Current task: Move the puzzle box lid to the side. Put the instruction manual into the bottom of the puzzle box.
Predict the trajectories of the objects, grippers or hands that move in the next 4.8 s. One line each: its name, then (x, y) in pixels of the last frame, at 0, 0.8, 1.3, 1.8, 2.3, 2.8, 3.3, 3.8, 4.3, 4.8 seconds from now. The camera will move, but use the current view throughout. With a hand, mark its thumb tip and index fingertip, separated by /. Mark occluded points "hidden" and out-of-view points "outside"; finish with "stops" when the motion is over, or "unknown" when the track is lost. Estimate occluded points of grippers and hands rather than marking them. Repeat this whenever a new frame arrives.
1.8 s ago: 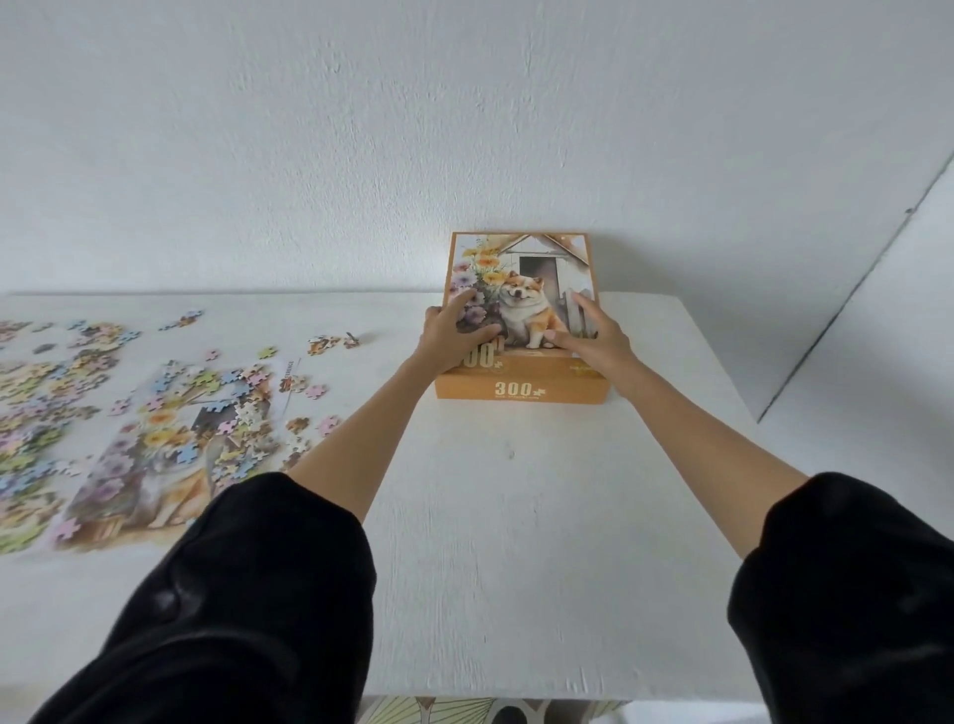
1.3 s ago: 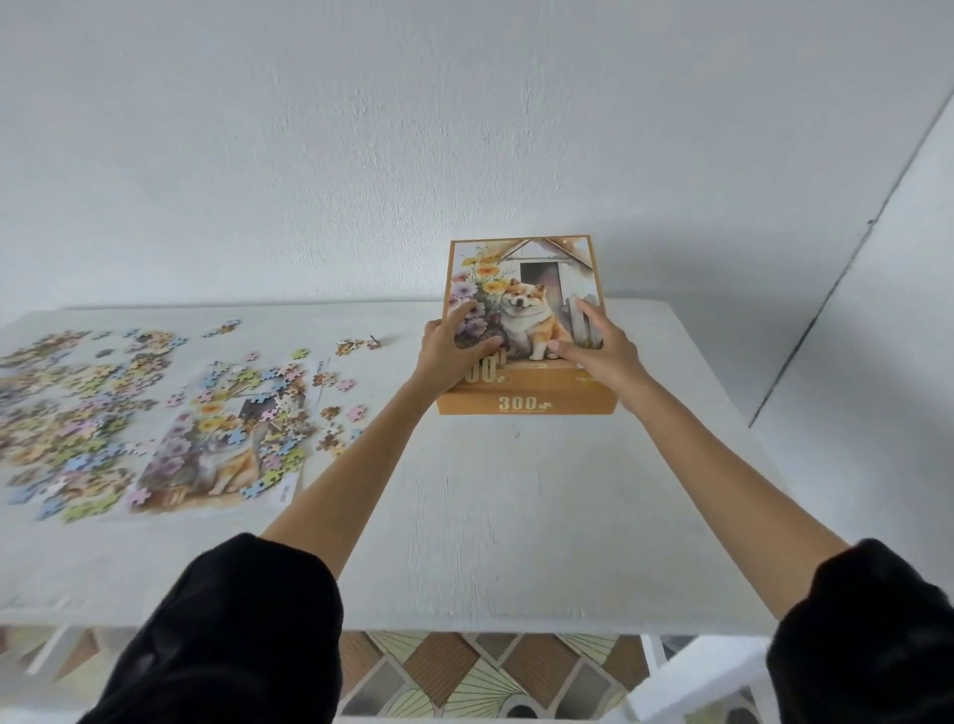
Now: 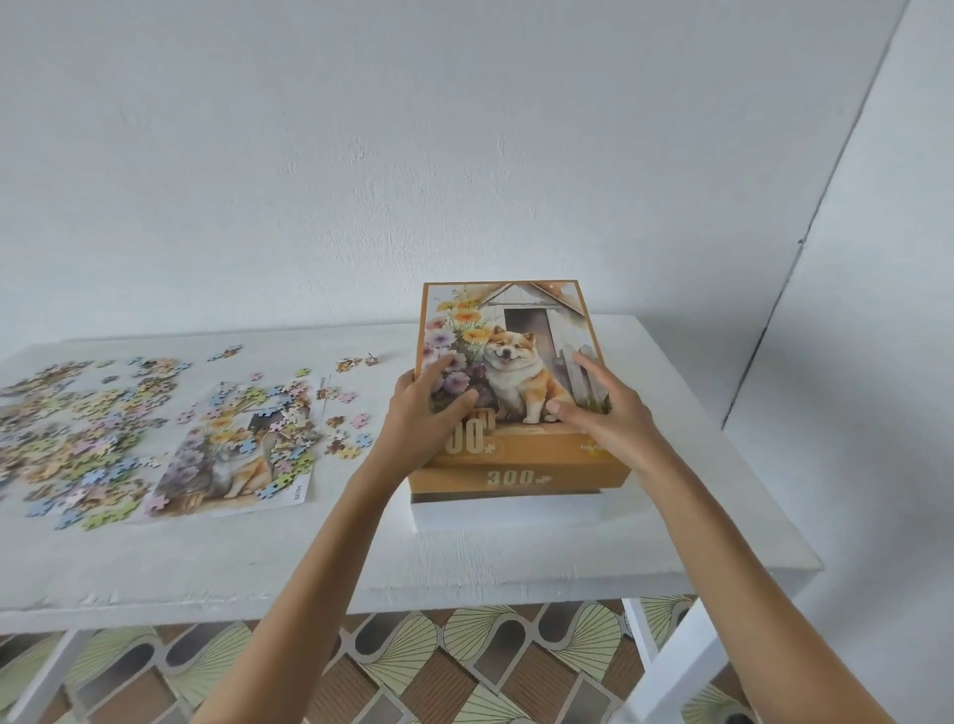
orange puzzle box lid: (511, 381) (634, 331) (602, 342) (595, 345) (607, 338) stops
white puzzle box bottom: (507, 508) (507, 508) (507, 508) (507, 508) (507, 508) (505, 433) (478, 395) (481, 311) (484, 340) (483, 347)
left hand: (471, 388)/(451, 349) (615, 329)/(589, 305) (598, 336)/(575, 318) (590, 334)/(567, 320) (560, 323)/(543, 301) (455, 424)/(438, 399) (433, 392)/(430, 373) (443, 302)/(444, 292) (445, 333)/(447, 323) (433, 320)/(430, 309)
right hand: (547, 398)/(573, 345) (678, 326)/(684, 302) (650, 333)/(647, 314) (644, 335)/(644, 318) (599, 316)/(597, 294) (544, 427)/(540, 400) (525, 396)/(524, 373) (515, 319)/(515, 302) (513, 332)/(510, 322) (500, 323)/(495, 307)

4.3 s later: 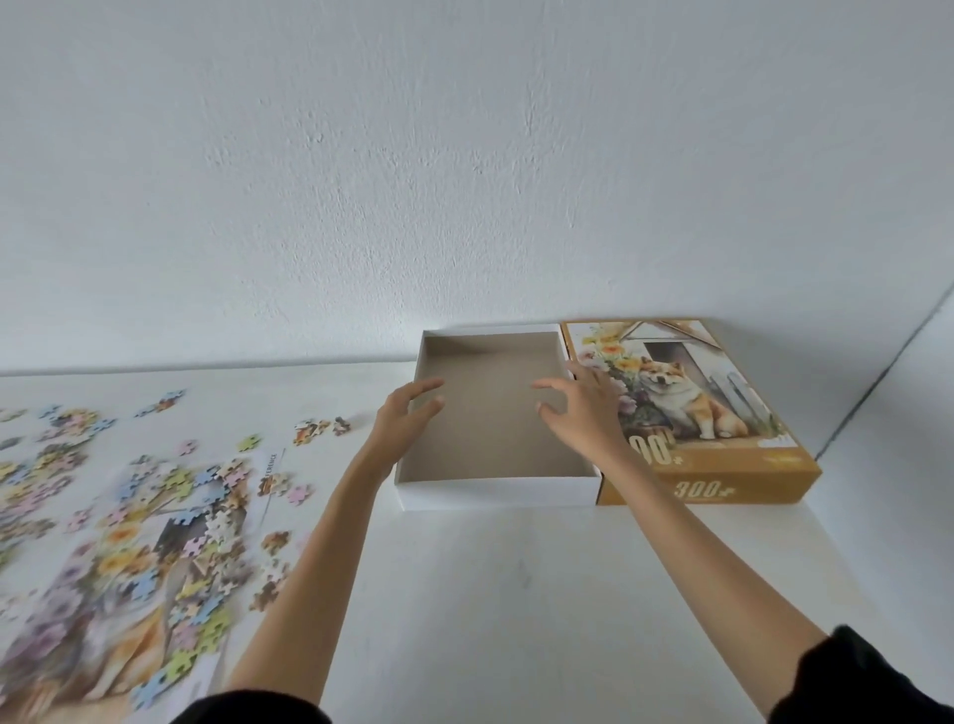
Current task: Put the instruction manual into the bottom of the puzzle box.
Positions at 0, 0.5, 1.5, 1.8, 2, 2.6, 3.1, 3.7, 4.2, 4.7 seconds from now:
instruction sheet with dog picture: (134, 582) (134, 582) (134, 582) (143, 597) (136, 600) outside outside (115, 313) (473, 342) (500, 414)
left hand: (440, 399)/(444, 379) (421, 386)/(420, 364) (117, 514)/(123, 470) (121, 518)/(138, 482) (99, 511)/(126, 482) outside outside (143, 257)/(115, 179) (441, 294)/(425, 234) (471, 392)/(464, 363)
right hand: (538, 398)/(534, 378) (519, 389)/(513, 360) (204, 499)/(214, 459) (197, 529)/(222, 485) (193, 528)/(218, 482) (176, 466)/(144, 433) (140, 419)/(85, 369) (323, 271)/(276, 194) (558, 283)/(533, 240) (538, 389)/(530, 341)

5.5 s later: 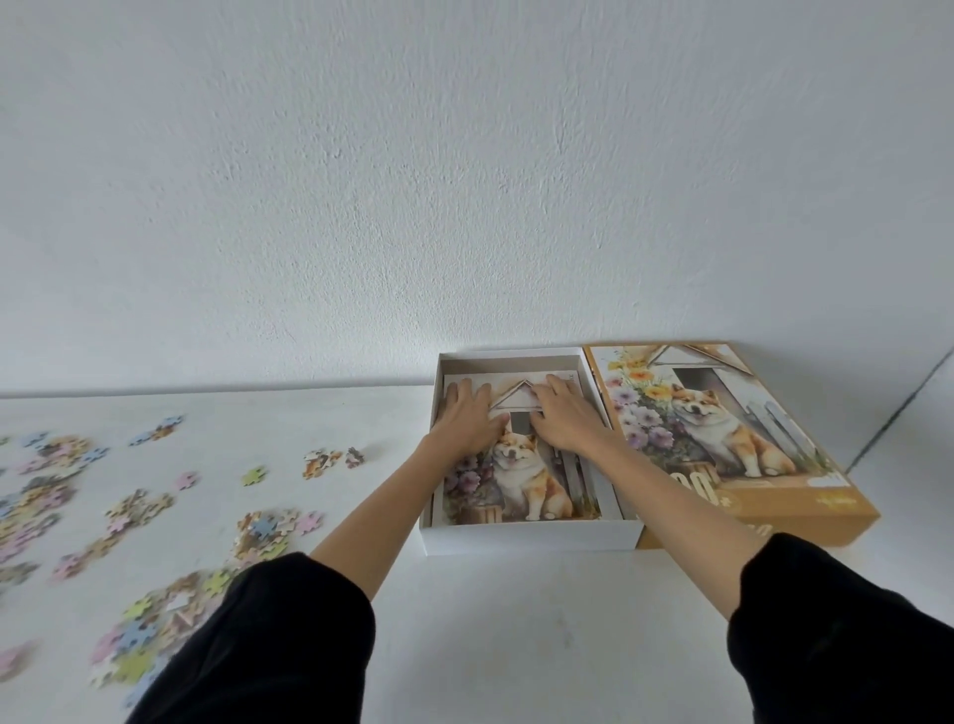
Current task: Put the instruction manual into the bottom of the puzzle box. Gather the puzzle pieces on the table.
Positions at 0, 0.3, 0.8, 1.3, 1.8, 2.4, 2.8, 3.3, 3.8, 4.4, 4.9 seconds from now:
pile of loose puzzle pieces: (127, 560) (127, 560) (127, 560) (127, 560) (127, 560) (120, 566) (135, 566) (122, 555) (146, 548) (194, 541) (251, 542)
left hand: (504, 413)/(486, 389) (505, 415)/(489, 386) (462, 367)/(473, 359) (272, 434)/(292, 418) (104, 533)/(126, 499) (83, 533)/(135, 483) (109, 525)/(134, 484) (105, 525)/(132, 482) (104, 525)/(131, 483) (80, 516)/(116, 489) outside
right hand: (534, 410)/(535, 385) (531, 411)/(531, 389) (525, 387)/(520, 363) (351, 428)/(353, 398) (174, 557)/(180, 519) (335, 457)/(360, 434) (223, 498)/(247, 465) (280, 553)/(306, 526) (141, 601)/(227, 547) (150, 526)/(176, 488) (161, 525)/(186, 487)

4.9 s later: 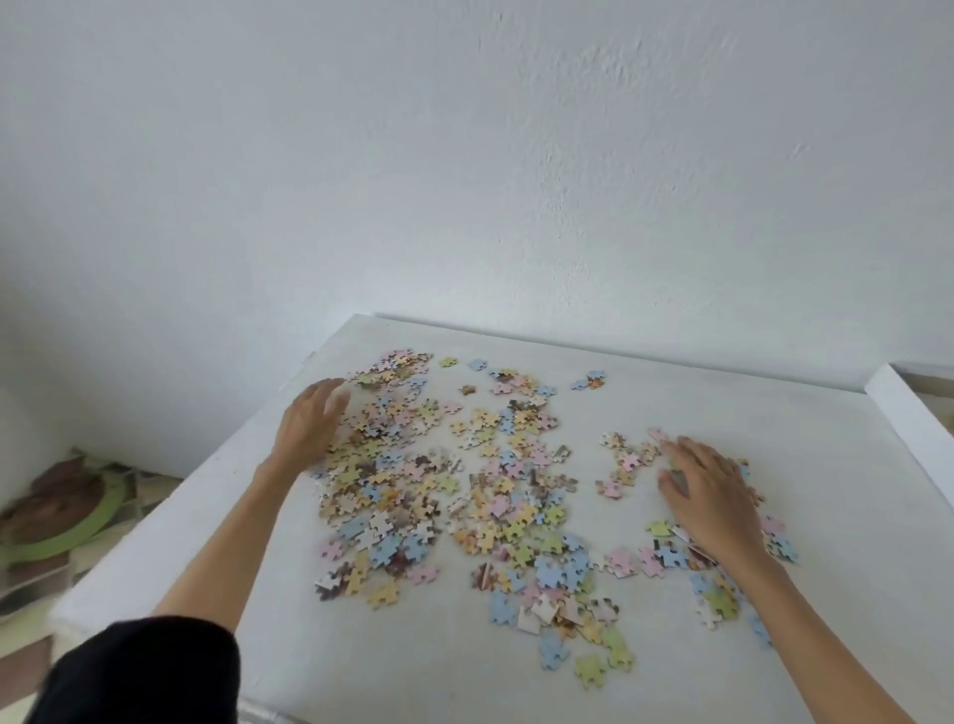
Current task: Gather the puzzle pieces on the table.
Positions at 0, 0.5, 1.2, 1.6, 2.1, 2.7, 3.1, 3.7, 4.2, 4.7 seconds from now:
pile of loose puzzle pieces: (484, 493) (483, 496) (478, 523) (475, 524) (473, 521) (473, 533) (480, 531) (484, 508) (510, 510) (519, 496)
left hand: (345, 391)/(343, 383) (409, 401)/(405, 384) (421, 365)/(421, 354) (421, 348)/(426, 343) (460, 357)/(474, 354) (459, 370)/(471, 372) (461, 401)/(478, 396) (358, 441)/(369, 423) (374, 504)/(357, 455) (460, 512)/(418, 450)
right hand: (664, 472)/(664, 441) (660, 476)/(658, 444) (659, 474)/(659, 443) (614, 389)/(614, 371) (530, 389)/(521, 372) (517, 383)/(508, 364) (502, 413)/(486, 394) (523, 459)/(520, 425) (561, 554)/(558, 479) (516, 606)/(555, 501)

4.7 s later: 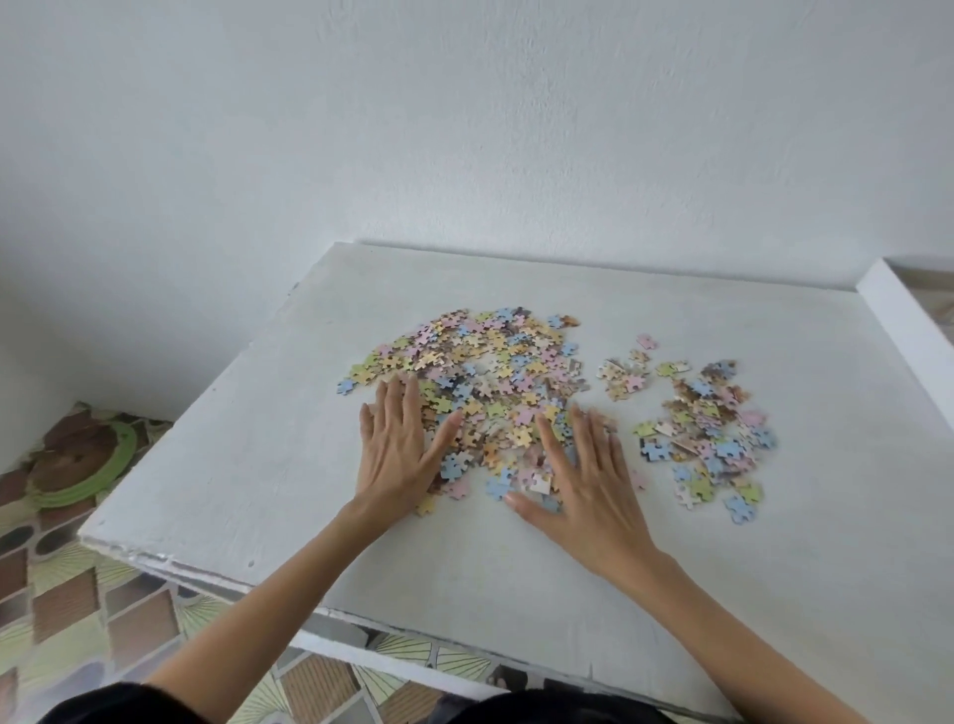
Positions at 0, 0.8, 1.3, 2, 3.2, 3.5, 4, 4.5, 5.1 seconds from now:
pile of loose puzzle pieces: (514, 411) (535, 403) (540, 403) (538, 406) (536, 403) (540, 407) (544, 412) stops
left hand: (454, 418)/(410, 367) (550, 462)/(547, 383) (431, 346)/(416, 323) (456, 342)/(441, 319) (513, 375)/(503, 354) (458, 343)/(443, 325) (458, 307)/(443, 298) (491, 285)/(489, 276) (528, 310)/(532, 305)
right hand: (510, 496)/(546, 404) (620, 449)/(664, 387) (586, 466)/(620, 388) (649, 383)/(660, 344) (556, 397)/(563, 377) (635, 358)/(637, 339) (609, 336)/(614, 311) (583, 314)/(583, 293) (576, 332)/(562, 315)

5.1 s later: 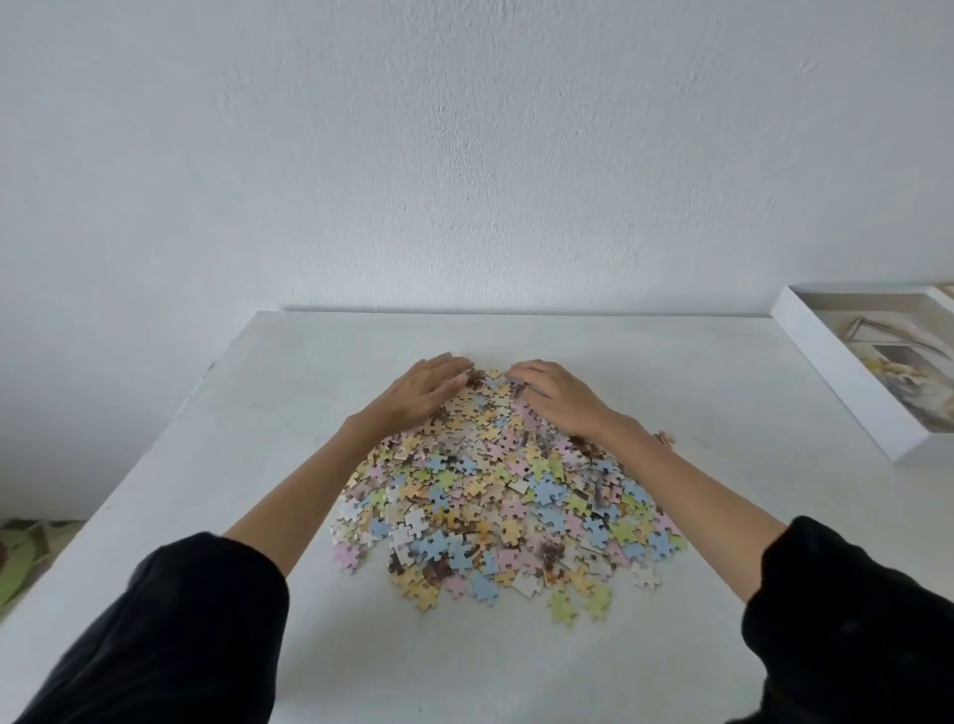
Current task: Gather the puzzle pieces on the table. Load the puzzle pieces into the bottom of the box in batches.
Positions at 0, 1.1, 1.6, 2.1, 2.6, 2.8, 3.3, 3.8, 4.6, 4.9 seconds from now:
handful of puzzle pieces: hidden hidden hidden hidden (434, 472) (438, 452) (452, 433) (459, 429) (705, 362) (829, 352)
handful of puzzle pieces: hidden hidden hidden hidden (536, 444) (541, 426) (555, 412) (559, 418) (815, 326) (910, 296)
left hand: (469, 374)/(473, 363) (484, 568)/(486, 459) (460, 492)/(448, 405) (466, 506)/(466, 430) (469, 472)/(452, 457) (426, 467)/(459, 430) (451, 455)/(476, 445) (476, 442)/(477, 444) (730, 374)/(732, 376) (854, 366)/(859, 366)
right hand: (521, 387)/(505, 370) (558, 626)/(537, 482) (534, 518)/(525, 411) (511, 487)/(498, 438) (525, 457)/(512, 427) (526, 443)/(514, 414) (536, 427)/(525, 401) (542, 430)/(526, 404) (788, 340)/(785, 325) (888, 314)/(878, 297)

